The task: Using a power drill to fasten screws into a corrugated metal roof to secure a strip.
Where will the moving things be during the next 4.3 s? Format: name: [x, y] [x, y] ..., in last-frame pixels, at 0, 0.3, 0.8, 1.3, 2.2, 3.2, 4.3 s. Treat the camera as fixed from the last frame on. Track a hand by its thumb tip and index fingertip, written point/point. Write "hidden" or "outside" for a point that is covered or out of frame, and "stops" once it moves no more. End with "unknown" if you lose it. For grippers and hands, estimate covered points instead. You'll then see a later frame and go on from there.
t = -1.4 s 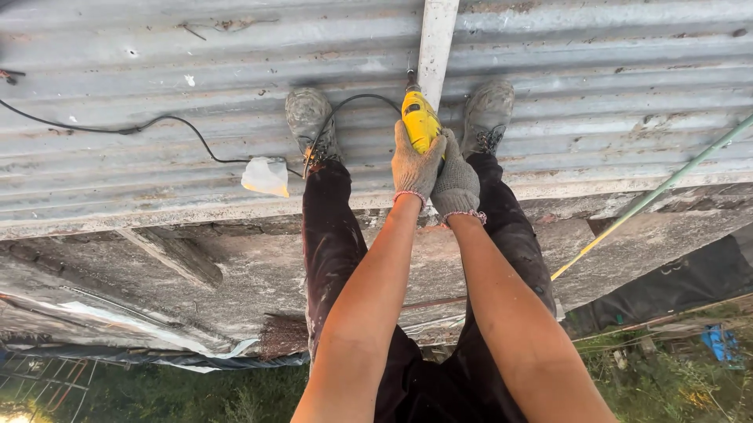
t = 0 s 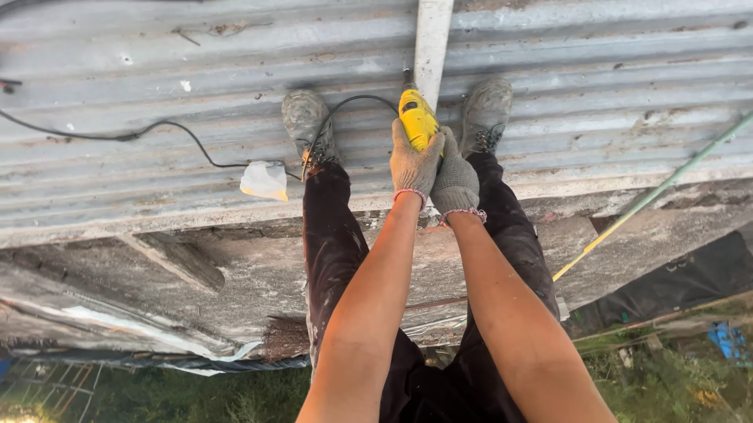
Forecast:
yellow corded power drill: [416, 118] [414, 121] [423, 206] [492, 295] [383, 280] outside outside
left hand: [443, 131]/[398, 117] [437, 132]/[395, 120] [448, 230]/[407, 197] [420, 361]/[395, 305] [342, 171]/[346, 175] outside unknown
right hand: [433, 167]/[442, 129] [429, 167]/[439, 133] [428, 258]/[447, 210] [507, 282]/[474, 273] [380, 271]/[383, 242] outside outside/[689, 380]

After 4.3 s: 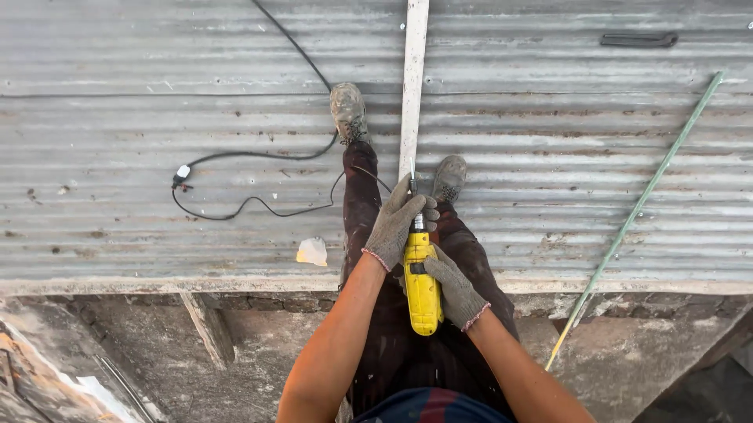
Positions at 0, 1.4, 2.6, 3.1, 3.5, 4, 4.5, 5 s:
yellow corded power drill: [421, 278] [407, 102] [407, 84] [404, 63] [409, 79] [400, 67] stops
silver roofing screw: [413, 177] [399, 63] [400, 44] [401, 32] [401, 38] [397, 39] [397, 36] [398, 32]
left hand: [424, 198]/[421, 175] [409, 75]/[410, 73] [402, 42]/[389, 67] [425, 53]/[402, 65] [409, 42]/[402, 60] [413, 60]/[396, 66] [414, 59]/[398, 61] [412, 56]/[392, 69]
right hand: [420, 262]/[414, 242] [403, 124]/[421, 100] [404, 115]/[423, 90] [403, 113]/[423, 93] [403, 112]/[421, 93] [396, 118]/[412, 105] [400, 125]/[415, 113] [401, 107]/[416, 91]

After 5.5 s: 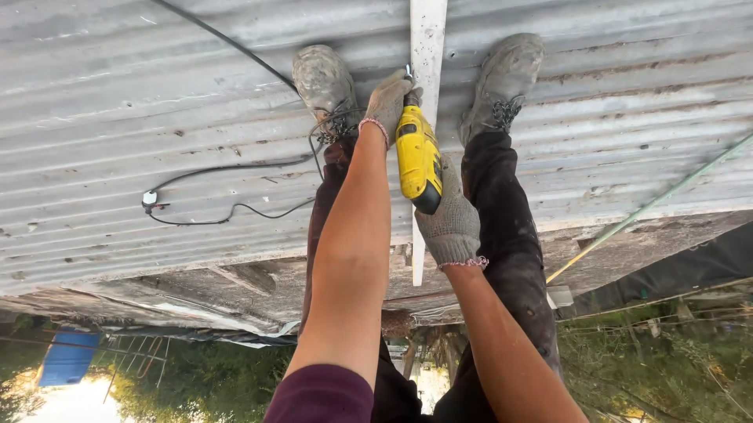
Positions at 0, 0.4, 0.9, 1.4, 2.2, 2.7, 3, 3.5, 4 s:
yellow corded power drill: [418, 155] [419, 157] [422, 157] [425, 157] [424, 141] stops
left hand: [427, 86]/[423, 75] [431, 87]/[425, 78] [434, 87]/[426, 79] [409, 94]/[405, 97] [452, 154]/[413, 147] [446, 151]/[408, 146] [443, 147]/[405, 145] [445, 145]/[409, 145] [446, 143]/[416, 143]
right hand: [418, 202]/[442, 167] [424, 206]/[447, 164] [424, 208]/[448, 167] [432, 207]/[452, 165] [440, 199]/[457, 154] [430, 200]/[451, 155] [431, 200]/[451, 154] [434, 199]/[452, 154] [438, 200]/[454, 152]

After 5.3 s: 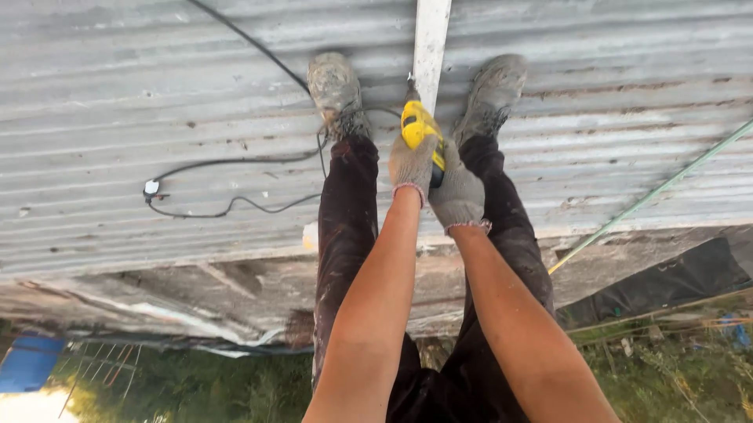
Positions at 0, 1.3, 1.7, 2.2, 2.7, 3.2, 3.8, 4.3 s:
yellow corded power drill: [419, 127] [420, 145] [412, 132] stops
left hand: [437, 132]/[409, 133] [405, 123]/[398, 126] [431, 138]/[407, 138] [426, 132]/[409, 136] [422, 135]/[408, 134] [435, 135]/[416, 141] [428, 136]/[408, 140] [428, 138]/[409, 141]
right hand: [430, 178]/[445, 142] [429, 183]/[445, 147] [420, 187]/[436, 153] [421, 177]/[438, 147] [429, 180]/[439, 148] [438, 182]/[449, 147] [429, 180]/[443, 143] [418, 188]/[439, 139]

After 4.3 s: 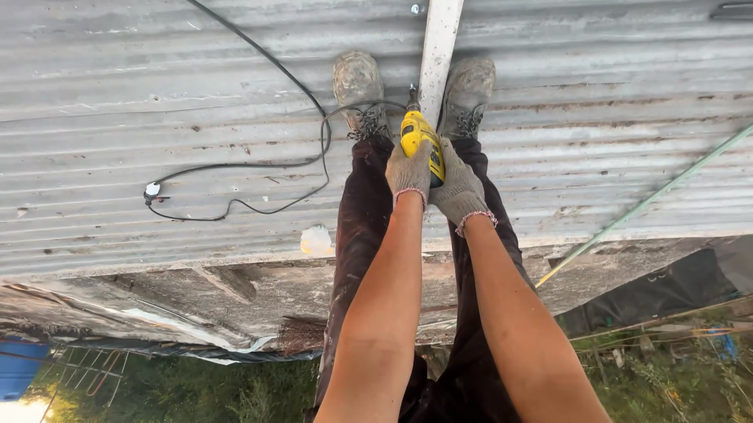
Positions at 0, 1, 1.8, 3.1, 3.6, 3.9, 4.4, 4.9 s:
right hand: [420, 190]/[441, 143] [426, 180]/[443, 161] [422, 192]/[437, 166] stops

